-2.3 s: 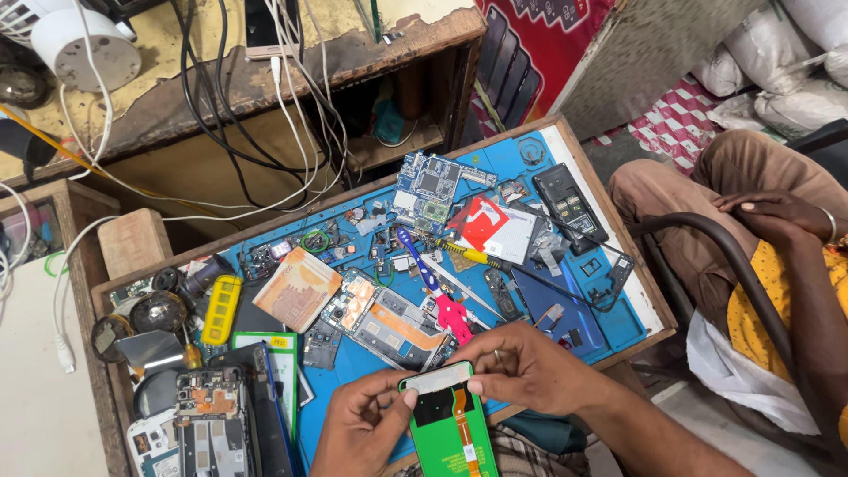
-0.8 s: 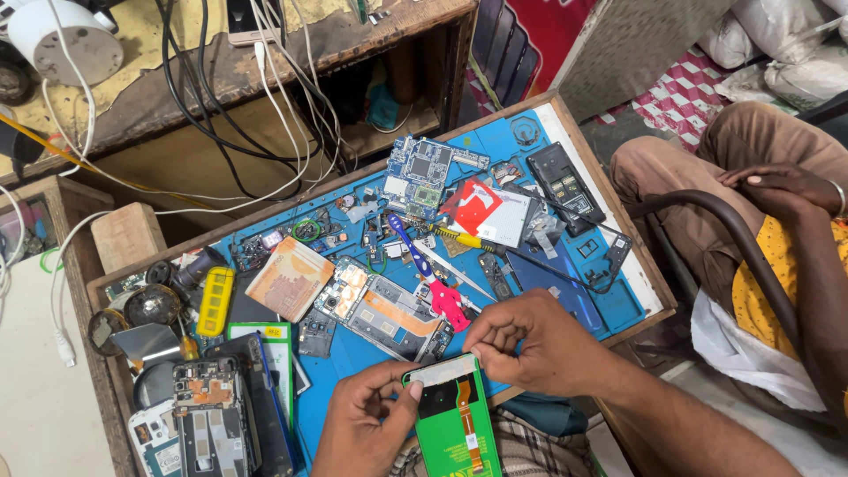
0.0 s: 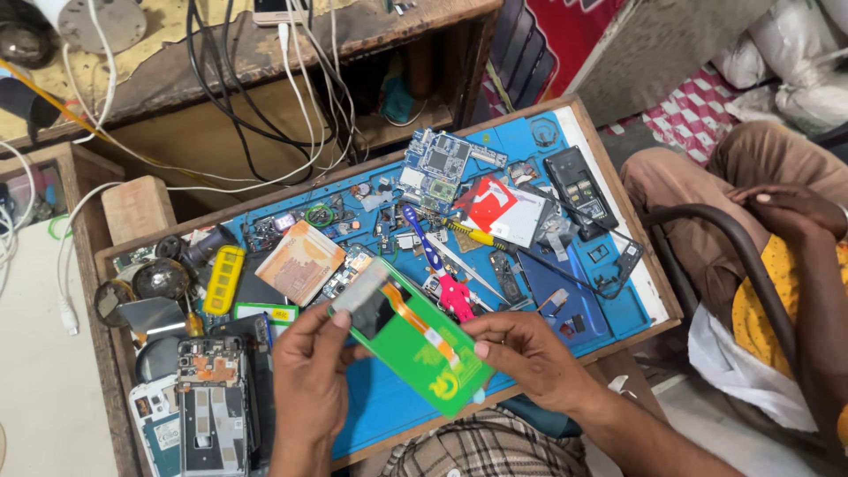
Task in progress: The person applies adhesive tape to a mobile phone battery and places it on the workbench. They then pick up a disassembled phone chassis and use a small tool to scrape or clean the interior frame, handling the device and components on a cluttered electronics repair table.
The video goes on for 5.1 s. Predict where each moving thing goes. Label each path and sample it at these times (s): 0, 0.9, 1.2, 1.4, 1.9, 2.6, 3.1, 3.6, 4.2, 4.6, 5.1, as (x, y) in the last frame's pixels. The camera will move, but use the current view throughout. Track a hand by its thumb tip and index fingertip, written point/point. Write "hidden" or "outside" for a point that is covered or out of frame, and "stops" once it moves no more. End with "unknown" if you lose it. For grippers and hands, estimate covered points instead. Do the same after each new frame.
green-backed phone display panel: (412, 337) (411, 273) (422, 276) (424, 277) (449, 337) (518, 293) (534, 242) (522, 242) (521, 228) (526, 213) (518, 213)
grey disassembled phone chassis: (371, 302) (371, 302) (371, 302) (371, 302) (371, 302) (371, 302) (371, 302) (371, 302) (380, 304) (382, 309) (294, 339)
left hand: (343, 318)/(356, 304) (359, 299)/(339, 264) (348, 292)/(354, 269) (354, 297)/(355, 273) (343, 332)/(423, 353) (465, 299)/(503, 298) (377, 474)/(376, 457) outside/(364, 455) (325, 315)/(365, 246) (331, 315)/(373, 256) (267, 395)/(278, 320)
right hand: (480, 348)/(457, 338) (456, 292)/(448, 267) (467, 291)/(461, 266) (471, 287)/(464, 265) (486, 293)/(474, 295) (542, 249)/(529, 242) (526, 208)/(513, 198) (506, 224)/(502, 185) (499, 258)/(497, 166) (505, 245)/(498, 155) (500, 250)/(468, 162)

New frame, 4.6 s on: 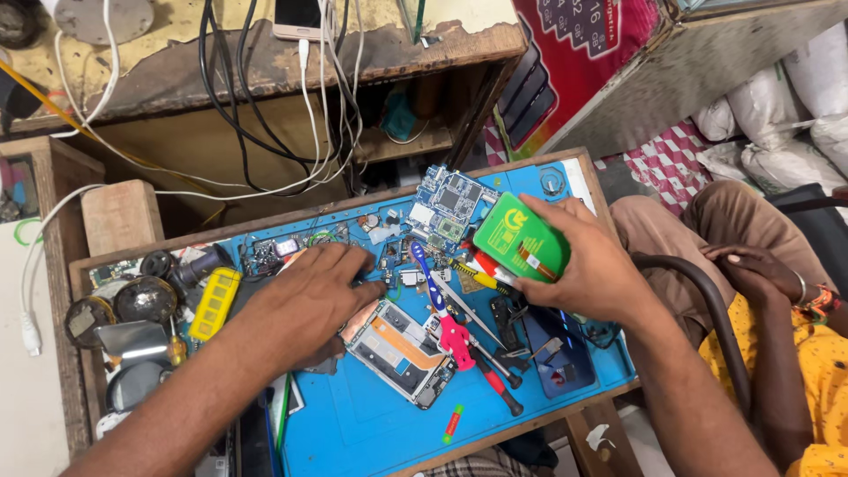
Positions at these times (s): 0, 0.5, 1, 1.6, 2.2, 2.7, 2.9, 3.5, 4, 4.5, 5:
green-backed phone display panel: (541, 256) (537, 258) (339, 283) (325, 295) (312, 305) (319, 303) stops
grey disassembled phone chassis: (395, 350) (304, 382) outside outside (435, 475) (379, 415) (397, 404) (400, 432) (384, 429) (382, 420) (391, 422)
small thin scraping tool: hidden hidden hidden hidden hidden hidden hidden (569, 305) (343, 409) (346, 412) (351, 416)
left hand: (332, 344)/(383, 286) (262, 435)/(279, 352) outside/(280, 459) outside/(422, 417) (444, 462)/(425, 407) (326, 383)/(354, 342) (343, 368)/(385, 333) (308, 363)/(401, 342) (302, 385)/(377, 342) (316, 386)/(377, 343) (316, 387)/(383, 346)
right hand: (521, 289)/(524, 197) (522, 299)/(496, 203) (332, 338)/(313, 235) (307, 350)/(281, 252) (313, 341)/(303, 249) (571, 341)/(567, 324) (532, 347)/(532, 324) (566, 327)/(578, 288) (356, 409)/(362, 399) (351, 413)/(365, 409) (357, 412)/(374, 412)

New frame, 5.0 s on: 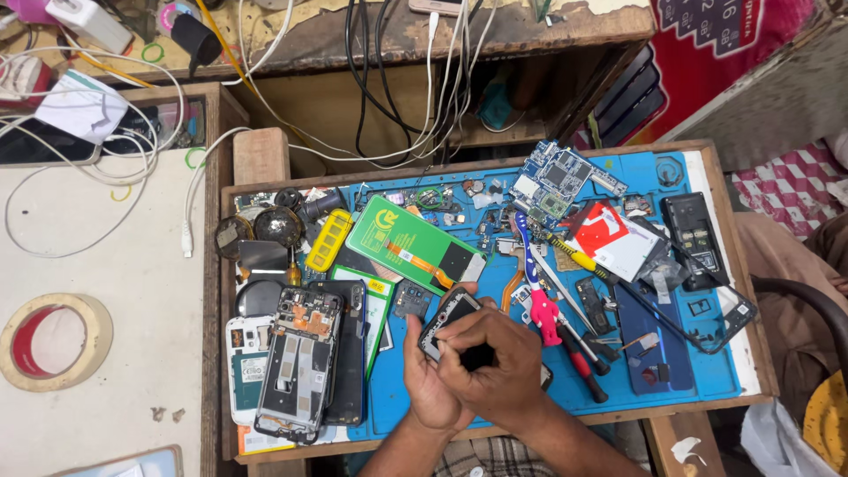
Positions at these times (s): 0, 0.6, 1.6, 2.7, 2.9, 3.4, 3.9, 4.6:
grey disassembled phone chassis: (481, 350) (479, 349) (482, 363) (501, 404) stops
small thin scraping tool: (440, 343) (434, 346) (465, 328) (484, 337) (482, 335) hidden hidden hidden
left hand: (407, 317)/(470, 291) (410, 312)/(473, 290) (405, 302)/(485, 286) (460, 315)/(515, 334) (458, 314)/(516, 330) stops
right hand: (446, 342)/(463, 342) (437, 348)/(453, 345) (473, 332)/(483, 326) (488, 340)/(490, 333) (488, 338)/(489, 330) (480, 341)/(490, 337) (475, 339)/(483, 333) (474, 336)/(484, 329)

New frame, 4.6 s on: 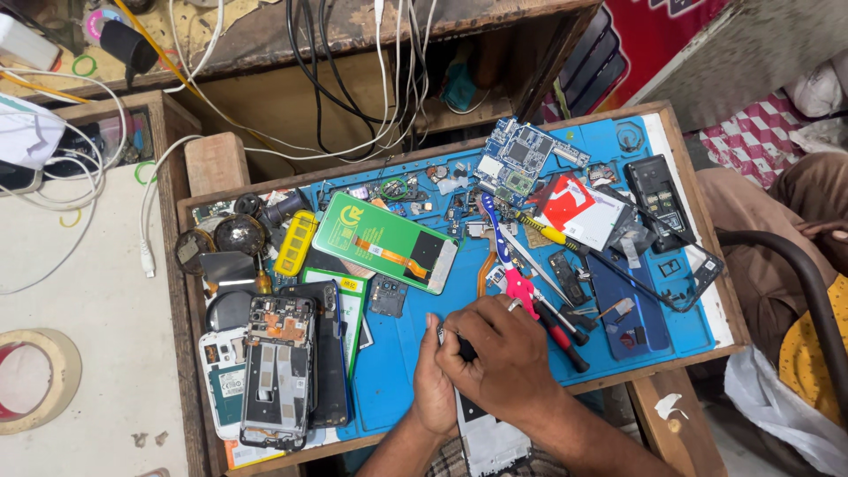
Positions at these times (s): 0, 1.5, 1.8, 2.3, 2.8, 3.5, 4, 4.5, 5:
grey disassembled phone chassis: (484, 400) (479, 389) (478, 389) (477, 389) (475, 390) (479, 358) stops
left hand: (428, 318)/(491, 317) (421, 325)/(477, 297) (421, 325)/(476, 298) (418, 324)/(475, 299) (415, 325)/(472, 302) (397, 338)/(461, 300) (395, 338)/(461, 309) (399, 339)/(459, 318) (404, 351)/(428, 319)
right hand: (445, 334)/(453, 326) (433, 343)/(440, 336) (433, 344)/(439, 338) (432, 337)/(436, 333) (431, 337)/(437, 328) (430, 345)/(435, 335) (429, 346)/(434, 339) (430, 355)/(433, 348) (424, 363)/(428, 355)

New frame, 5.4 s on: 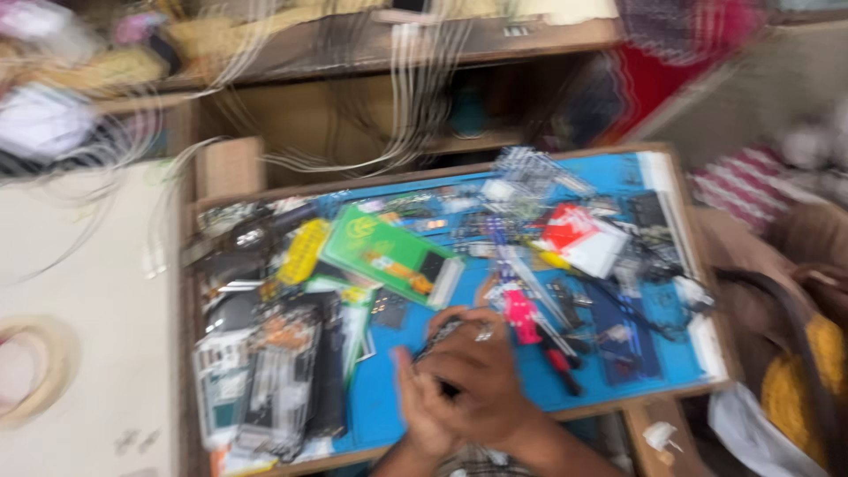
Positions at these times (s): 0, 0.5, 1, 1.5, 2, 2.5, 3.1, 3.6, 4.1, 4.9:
grey disassembled phone chassis: (470, 375) (452, 377) (464, 385) (479, 396) (476, 402) (474, 401) (475, 406) stops
left hand: (399, 372)/(415, 339) (393, 338)/(416, 302) (385, 291)/(431, 263) (405, 332)/(479, 312) (404, 329)/(489, 308) (403, 330)/(487, 310) (400, 336)/(481, 313) (402, 335)/(485, 313) (403, 336)/(483, 314) (407, 337)/(488, 319)
right hand: (419, 379)/(420, 372) (417, 364)/(436, 382) (421, 321)/(429, 335) (448, 363)/(444, 349) (438, 359)/(441, 352) (436, 359)/(441, 352) (434, 370)/(433, 359) (439, 364)/(441, 355) (436, 369)/(435, 358) (439, 369)/(444, 360)

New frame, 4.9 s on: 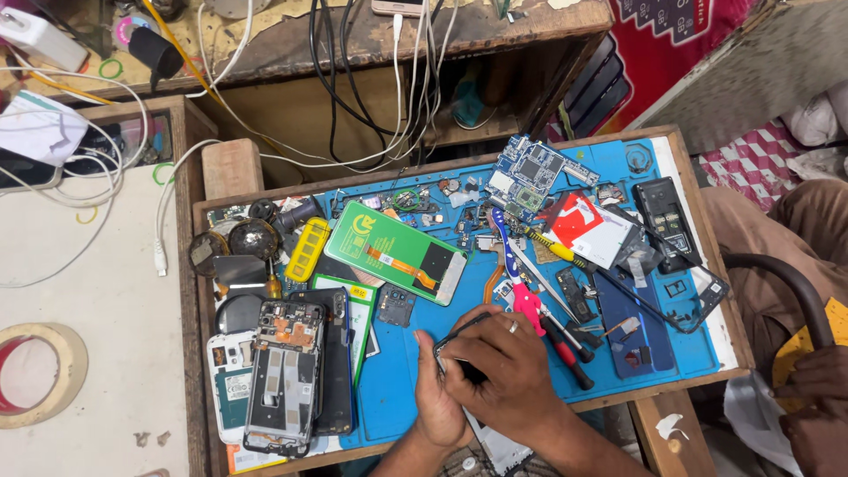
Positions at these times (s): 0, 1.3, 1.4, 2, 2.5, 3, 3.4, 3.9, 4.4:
grey disassembled phone chassis: (484, 399) (483, 401) (483, 399) (485, 390) (480, 379) (481, 369) (484, 368) (478, 377) (478, 384)
small thin scraping tool: hidden hidden hidden hidden (475, 321) (476, 324) (476, 326) (477, 329) (481, 344)
left hand: (414, 325)/(496, 309) (414, 329)/(494, 308) (412, 329)/(493, 308) (410, 332)/(489, 307) (410, 331)/(466, 295) (407, 329)/(463, 306) (409, 331)/(465, 309) (396, 327)/(467, 303) (395, 330)/(469, 306)
right hand: (447, 358)/(451, 349) (446, 356)/(451, 346) (445, 357)/(450, 347) (449, 354)/(457, 345) (477, 338)/(479, 318) (436, 363)/(437, 350) (428, 378)/(426, 366) (461, 327)/(468, 315) (457, 332)/(466, 323)

